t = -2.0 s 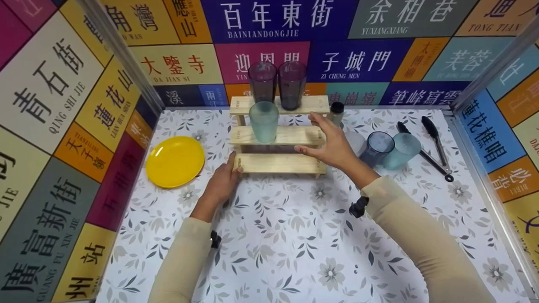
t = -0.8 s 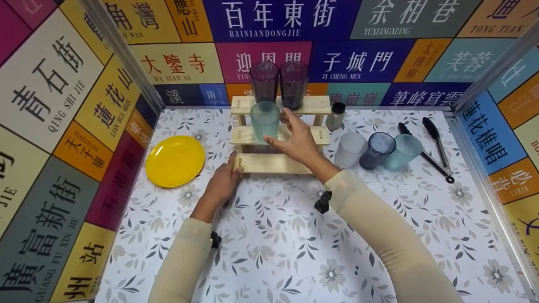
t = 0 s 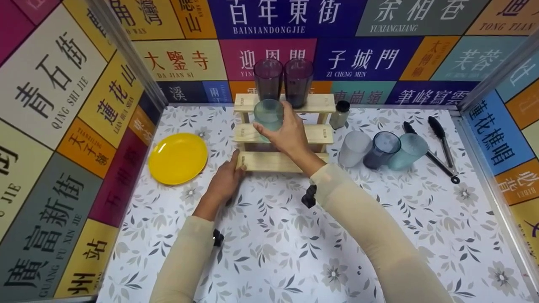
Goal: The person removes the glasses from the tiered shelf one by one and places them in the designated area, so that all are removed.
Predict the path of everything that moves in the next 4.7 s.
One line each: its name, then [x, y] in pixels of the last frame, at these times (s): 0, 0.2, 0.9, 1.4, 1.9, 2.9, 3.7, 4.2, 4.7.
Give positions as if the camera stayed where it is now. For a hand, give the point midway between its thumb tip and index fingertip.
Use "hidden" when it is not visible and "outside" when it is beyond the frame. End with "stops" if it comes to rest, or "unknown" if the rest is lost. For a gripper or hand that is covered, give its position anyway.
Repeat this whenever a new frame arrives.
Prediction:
frosted teal tumbler: [269, 120] [268, 119] [268, 119] [268, 119] [273, 119] [296, 124] [315, 134] [329, 142] [338, 150]
right hand: [273, 108] [272, 108] [271, 108] [272, 108] [275, 109] [299, 114] [317, 123] [332, 132] [341, 140]

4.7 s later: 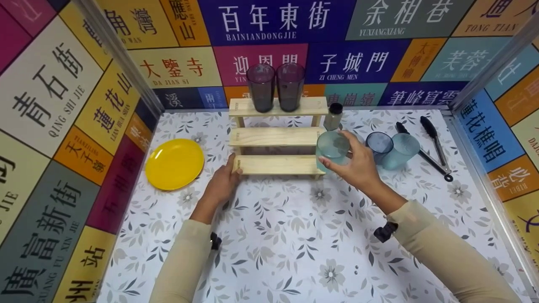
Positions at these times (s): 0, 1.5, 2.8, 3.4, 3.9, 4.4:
frosted teal tumbler: [331, 151] [349, 171] [352, 173] [337, 175] stops
right hand: [334, 142] [351, 164] [356, 164] [360, 160] [364, 146] [354, 122]

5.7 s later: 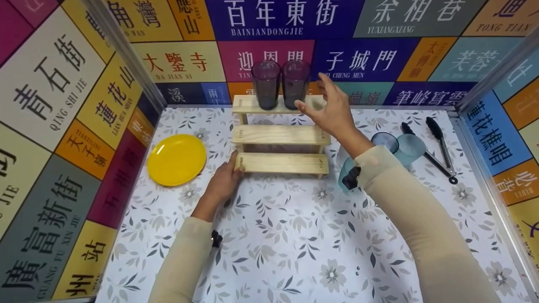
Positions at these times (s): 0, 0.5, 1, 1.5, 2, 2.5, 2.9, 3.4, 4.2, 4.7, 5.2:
dark smoky translucent tumbler: [296, 84] [296, 84] [296, 84] [296, 84] [299, 83] [307, 89] [318, 94] [331, 102] [355, 112] [372, 120] [387, 133]
right hand: [313, 85] [301, 73] [300, 68] [297, 69] [300, 71] [309, 74] [319, 79] [333, 87] [356, 100] [376, 108] [392, 120]

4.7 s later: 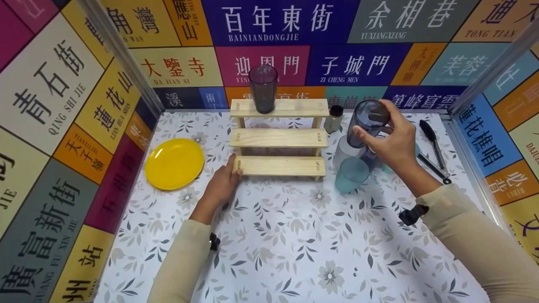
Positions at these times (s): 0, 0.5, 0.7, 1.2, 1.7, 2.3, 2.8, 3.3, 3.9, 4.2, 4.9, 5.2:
dark smoky translucent tumbler: [366, 123] [383, 135] [389, 140] [397, 150] [396, 159] [391, 166] [389, 171] [385, 173] [384, 174] [383, 174] [377, 174] [377, 174]
right hand: [370, 111] [386, 122] [391, 126] [397, 138] [396, 148] [391, 158] [389, 163] [386, 166] [386, 165] [386, 165] [390, 161] [394, 153]

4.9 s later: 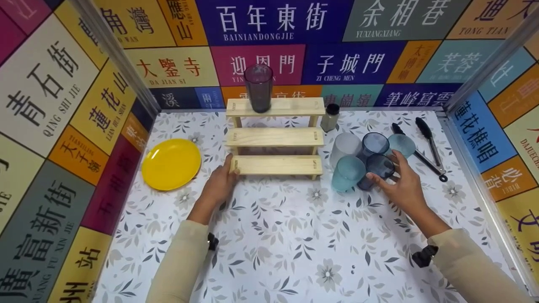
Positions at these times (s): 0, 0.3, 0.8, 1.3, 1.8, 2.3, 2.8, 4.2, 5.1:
right hand: [386, 159] [390, 150] [380, 130] [355, 112] [327, 104] [297, 95] [274, 87] [261, 72] [263, 72]

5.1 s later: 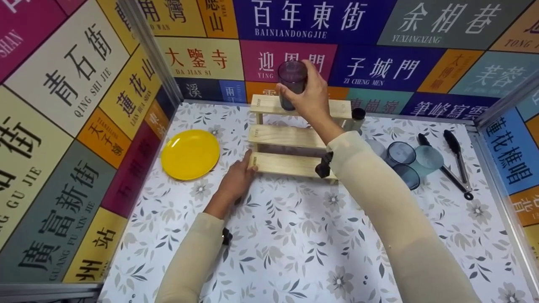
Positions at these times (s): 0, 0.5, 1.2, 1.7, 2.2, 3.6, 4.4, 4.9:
dark smoky translucent tumbler: [291, 85] [304, 87] [332, 95] [360, 102] [384, 115] [440, 154] [450, 170] [441, 179]
right hand: [294, 70] [307, 72] [335, 80] [362, 87] [388, 101] [447, 140] [457, 157] [448, 168]

